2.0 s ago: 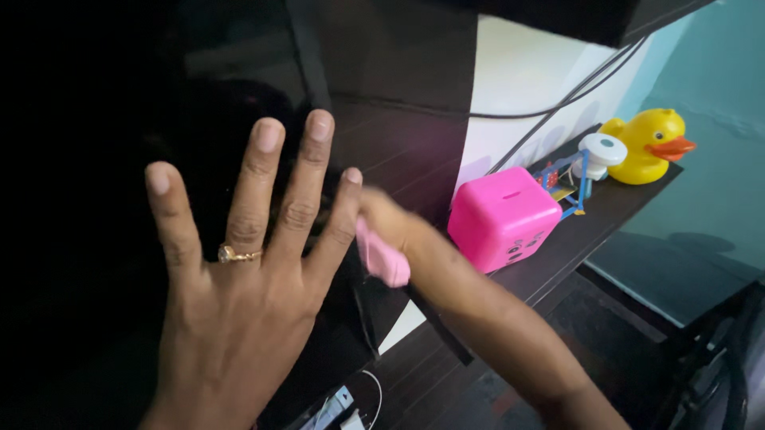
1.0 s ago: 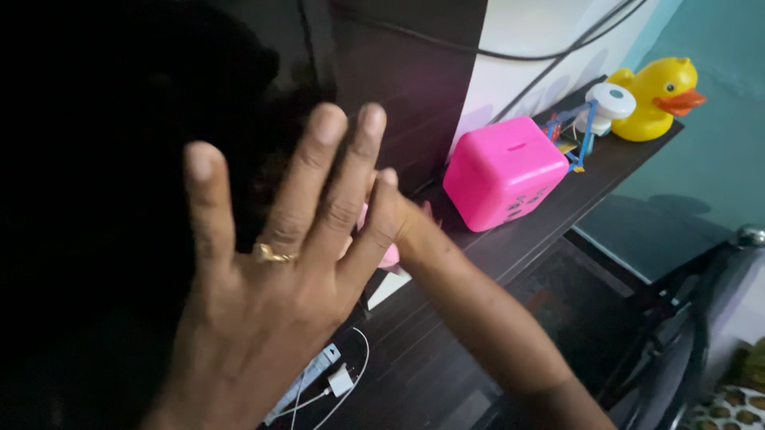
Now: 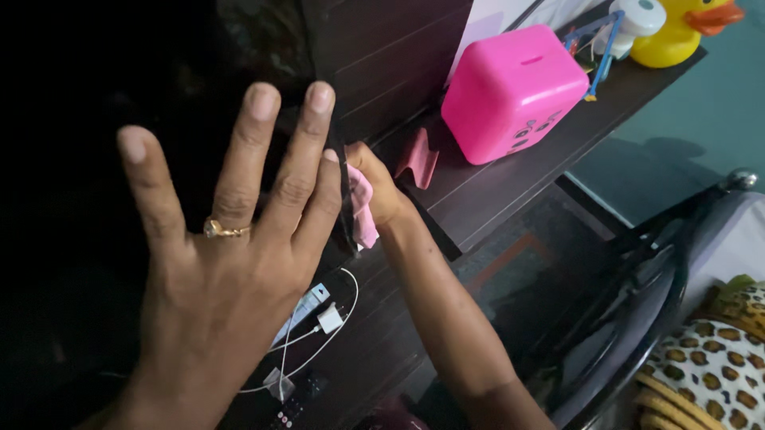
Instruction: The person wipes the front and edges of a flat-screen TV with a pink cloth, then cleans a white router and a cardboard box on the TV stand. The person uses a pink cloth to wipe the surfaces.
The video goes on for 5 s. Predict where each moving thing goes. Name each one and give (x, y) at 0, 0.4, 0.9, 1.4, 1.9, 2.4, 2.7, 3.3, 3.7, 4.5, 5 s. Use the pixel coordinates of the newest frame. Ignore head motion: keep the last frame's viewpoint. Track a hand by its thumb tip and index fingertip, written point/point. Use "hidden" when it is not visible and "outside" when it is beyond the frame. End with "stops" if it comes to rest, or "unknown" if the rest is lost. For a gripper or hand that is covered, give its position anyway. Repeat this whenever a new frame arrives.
pink cloth: (362, 209) (370, 227) (358, 293) (313, 297) (302, 301) (299, 308) (280, 323) (308, 300) (349, 221) (316, 222) (228, 265)
left hand: (305, 207)/(293, 161) (303, 225)/(307, 178) (308, 271)/(294, 248) (210, 346)/(205, 328) (193, 377)/(194, 366) (223, 391)/(229, 366) (190, 404)/(207, 387) (186, 387)/(186, 355) (223, 348)/(223, 330) (155, 368)/(188, 344) (152, 381)/(169, 363)
right hand: (327, 177)/(326, 178) (377, 190)/(351, 186) (357, 236)/(336, 222) (288, 250)/(302, 232) (305, 250)/(291, 253) (289, 277)/(272, 277) (279, 290)/(250, 297) (324, 259)/(290, 259) (393, 196)/(375, 193) (352, 207)/(360, 191) (231, 244)/(245, 222)

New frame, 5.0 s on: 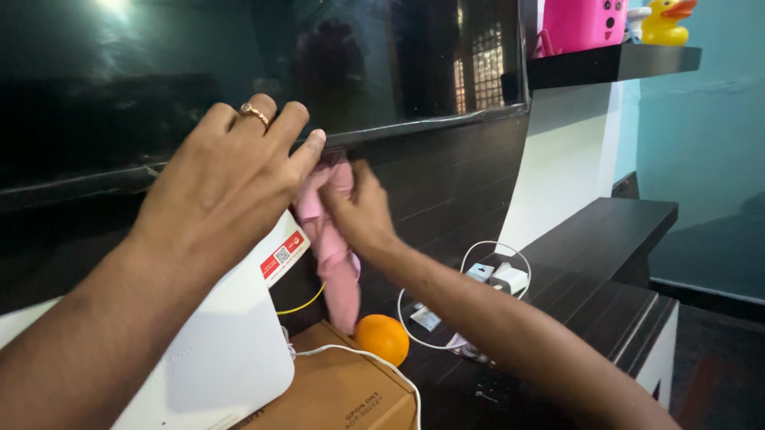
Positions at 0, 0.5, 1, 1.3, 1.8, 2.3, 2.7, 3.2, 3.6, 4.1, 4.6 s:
pink cloth: (329, 233) (447, 197) (390, 196) (366, 240) (391, 241) outside (156, 311) outside (155, 328) (260, 314) (64, 407)
white router: (215, 352) (215, 352) (215, 352) (215, 352) (215, 352) (176, 355) (157, 383) (201, 351) (135, 380) (140, 350) (183, 346)
left hand: (279, 166)/(302, 130) (272, 165)/(282, 144) (255, 171)/(270, 150) (215, 207)/(220, 201) outside outside/(51, 393) (9, 428)/(62, 384) outside/(79, 395) outside/(37, 410) outside/(9, 420) (77, 392)/(59, 381)
right hand: (336, 178)/(346, 172) (462, 151)/(481, 151) (404, 168)/(438, 132) (362, 188)/(380, 174) (410, 253)/(407, 208) outside (196, 362)/(139, 316) outside (159, 305)/(97, 264) (240, 295)/(175, 258) outside/(31, 402)

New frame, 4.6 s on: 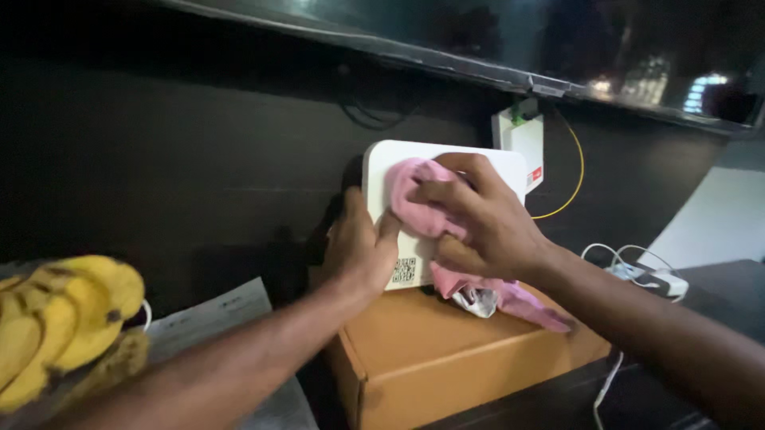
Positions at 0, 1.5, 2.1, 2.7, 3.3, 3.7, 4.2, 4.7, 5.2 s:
pink cloth: (426, 205) (494, 244) (546, 190) (471, 244) (383, 320) (536, 268) (455, 224) (341, 219) (382, 210)
white router: (436, 213) (459, 271) (454, 271) (426, 261) (430, 257) (436, 269) (412, 275) (447, 253) (443, 257)
left hand: (397, 210)/(369, 205) (406, 280)/(387, 258) (383, 295)/(358, 269) (373, 280)/(352, 251) (354, 304)/(333, 252) (367, 304)/(347, 271) (364, 305)/(344, 267) (357, 304)/(349, 270) (365, 309)/(350, 279)
right hand: (441, 247)/(421, 194) (505, 274)/(495, 230) (541, 211)/(564, 165) (489, 220)/(488, 168) (382, 335)/(391, 282) (545, 278)/(548, 245) (460, 224)/(485, 181) (325, 286)/(328, 209) (409, 206)/(420, 199)

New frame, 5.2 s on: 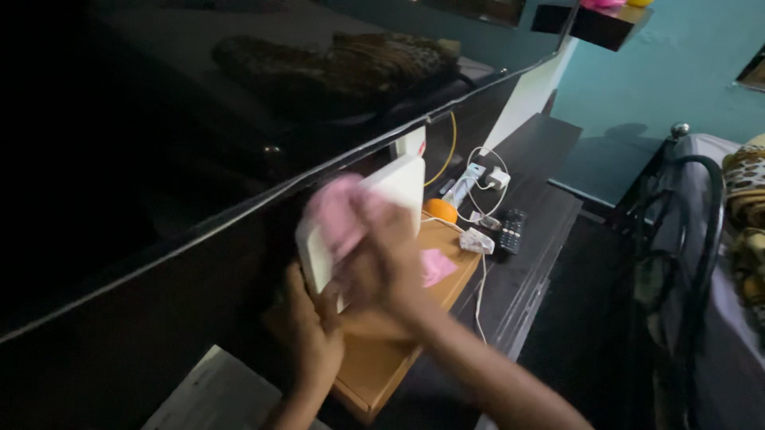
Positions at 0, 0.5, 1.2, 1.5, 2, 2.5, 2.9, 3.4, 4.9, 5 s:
pink cloth: (341, 215) (404, 213) (365, 268) (441, 233) (347, 319) (495, 254) (417, 287) (344, 324) (447, 276) (451, 293)
white router: (373, 215) (352, 239) (357, 232) (365, 249) (377, 234) (369, 249) (375, 248) (377, 243) (436, 258) (434, 260)
left hand: (341, 288)/(313, 266) (335, 284)/(301, 262) (331, 244)/(308, 237) (323, 236)/(308, 235) (288, 223)/(303, 242) (284, 239)/(313, 233) (291, 238)/(316, 237) (297, 245)/(277, 246) (436, 299)/(388, 241) (436, 300)/(397, 247)
right hand: (371, 214)/(364, 192) (405, 209)/(415, 175) (380, 298)/(376, 255) (453, 234)/(455, 199) (352, 359)/(353, 322) (475, 261)/(498, 241) (408, 290)/(426, 278) (350, 331)/(342, 295) (457, 283)/(455, 258) (465, 293)/(457, 268)

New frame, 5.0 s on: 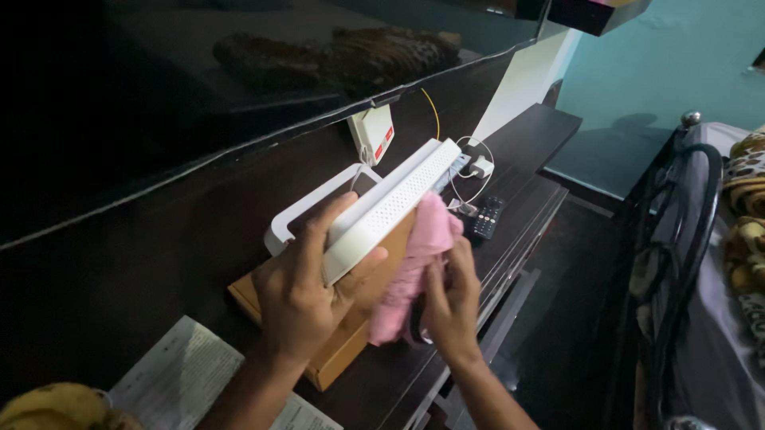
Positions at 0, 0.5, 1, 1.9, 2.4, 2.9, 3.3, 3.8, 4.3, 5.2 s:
pink cloth: (421, 257) (485, 265) (476, 264) (351, 294) (370, 258) (435, 267) (428, 273) (385, 296) (386, 245) (326, 281)
white router: (380, 209) (359, 245) (354, 261) (352, 257) (358, 281) (362, 274) (366, 280) stops
left hand: (382, 247)/(345, 195) (375, 301)/(387, 278) (370, 330)/(385, 299) (324, 278)/(296, 255) (331, 280)/(301, 254) (331, 282)/(299, 259) (333, 286)/(300, 269) (332, 291)/(303, 276) (338, 291)/(301, 271) (339, 299)/(316, 283)
right hand: (433, 256)/(428, 233) (504, 247)/(506, 223) (496, 245)/(500, 217) (364, 329)/(338, 278) (377, 282)/(370, 273) (416, 223)/(402, 206) (410, 257)/(391, 223) (370, 311)/(346, 292) (389, 256)/(366, 245) (334, 295)/(306, 278)

